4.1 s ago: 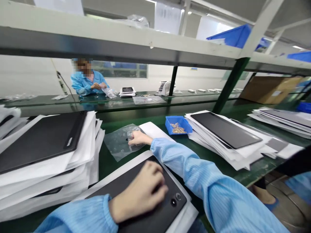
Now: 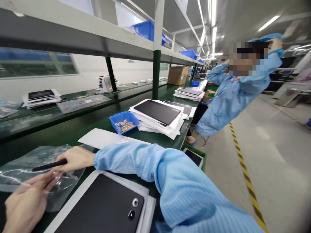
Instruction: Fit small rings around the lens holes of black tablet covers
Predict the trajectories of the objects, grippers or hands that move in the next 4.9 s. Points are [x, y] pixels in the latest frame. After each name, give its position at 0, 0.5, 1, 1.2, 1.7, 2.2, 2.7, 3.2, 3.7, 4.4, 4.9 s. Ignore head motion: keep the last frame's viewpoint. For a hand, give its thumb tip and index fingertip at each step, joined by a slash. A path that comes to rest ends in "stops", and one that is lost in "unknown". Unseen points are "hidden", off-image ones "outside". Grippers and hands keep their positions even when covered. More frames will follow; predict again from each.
black tweezers: [50, 166] [61, 159] [75, 150] [113, 169] [141, 181] [138, 187] [155, 176] [152, 183] [150, 180] stops
crumpled clear plastic sheet: [41, 173] [44, 173] [54, 174] stops
small black lens ring: hidden hidden [65, 174] [110, 193] [135, 204] stops
right hand: [60, 176]/[59, 168] [57, 161]/[61, 158] [65, 172]/[76, 174] [108, 193]/[111, 195] [132, 204]/[137, 202] [134, 202]/[142, 198] [143, 171]/[146, 193] [137, 191]/[140, 197] stops

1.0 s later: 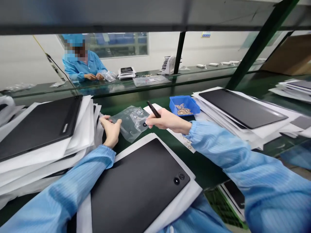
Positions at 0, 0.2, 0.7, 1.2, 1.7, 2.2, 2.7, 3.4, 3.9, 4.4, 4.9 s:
black tweezers: [154, 111] [175, 139] [194, 164] [188, 166] [220, 170] [209, 174] [207, 169] [207, 169] [205, 167] [209, 170] [209, 165]
small black lens ring: [145, 124] [168, 154] [183, 176] stops
left hand: [117, 114]/[114, 112] [143, 134]/[141, 134] [167, 174]/[170, 180] [167, 174]/[170, 181] [166, 179]/[183, 180] stops
right hand: [145, 123]/[151, 128] [167, 153]/[169, 156] [182, 174]/[186, 176] [181, 174]/[191, 176] [207, 157]/[199, 176] [188, 168]/[191, 175] [188, 169]/[191, 174] [188, 170]/[192, 175] [186, 169]/[190, 174] [187, 171]/[192, 175] [189, 165]/[191, 170]

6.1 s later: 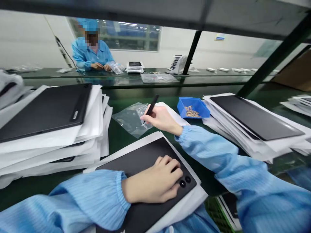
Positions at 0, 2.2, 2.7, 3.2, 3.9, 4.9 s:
black tweezers: [151, 108] [189, 117] [180, 120] [211, 149] [167, 119] hidden
crumpled clear plastic sheet: [133, 119] [133, 119] [133, 119] [133, 119] [143, 115] hidden
right hand: [139, 117]/[145, 119] [179, 114]/[181, 123] [168, 125]/[174, 128] [203, 147]/[208, 154] [161, 129]/[160, 119] unknown

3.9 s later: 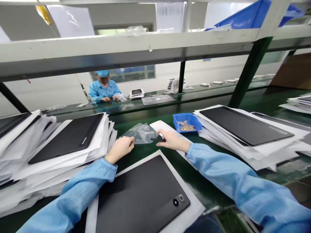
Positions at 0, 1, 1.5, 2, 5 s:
black tweezers: [161, 135] hidden hidden [273, 87] outside

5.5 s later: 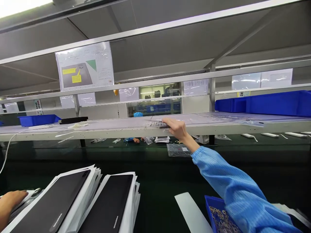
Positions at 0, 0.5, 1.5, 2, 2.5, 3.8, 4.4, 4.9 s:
black tweezers: [165, 126] hidden hidden [205, 219] [190, 211] outside outside outside
clear sheet of black lens rings: [158, 124] [166, 214] [169, 217] [166, 191] [164, 207] [163, 217] stops
right hand: [167, 120]/[161, 119] outside outside [194, 213]/[189, 210] [184, 214]/[186, 217] outside outside outside

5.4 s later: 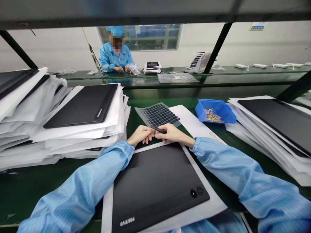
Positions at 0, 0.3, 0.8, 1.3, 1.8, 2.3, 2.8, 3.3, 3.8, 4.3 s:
black tweezers: [159, 130] [159, 129] [161, 129] [162, 119] [162, 121] hidden hidden hidden hidden hidden
left hand: [155, 128]/[155, 129] [157, 130]/[156, 134] [158, 137]/[155, 139] [154, 136]/[152, 138] [157, 139]/[157, 135] [154, 141]/[154, 137] [151, 133]/[151, 129] [147, 131]/[146, 122] [147, 129]/[145, 122] [150, 112]/[148, 110]
right hand: [155, 136]/[158, 138] [155, 138]/[157, 139] [154, 135]/[157, 138] [160, 122]/[160, 124] [159, 123]/[159, 126] [155, 122]/[154, 120] [162, 112]/[164, 110] [163, 111]/[164, 109] [160, 112]/[162, 113] [157, 115]/[158, 114]

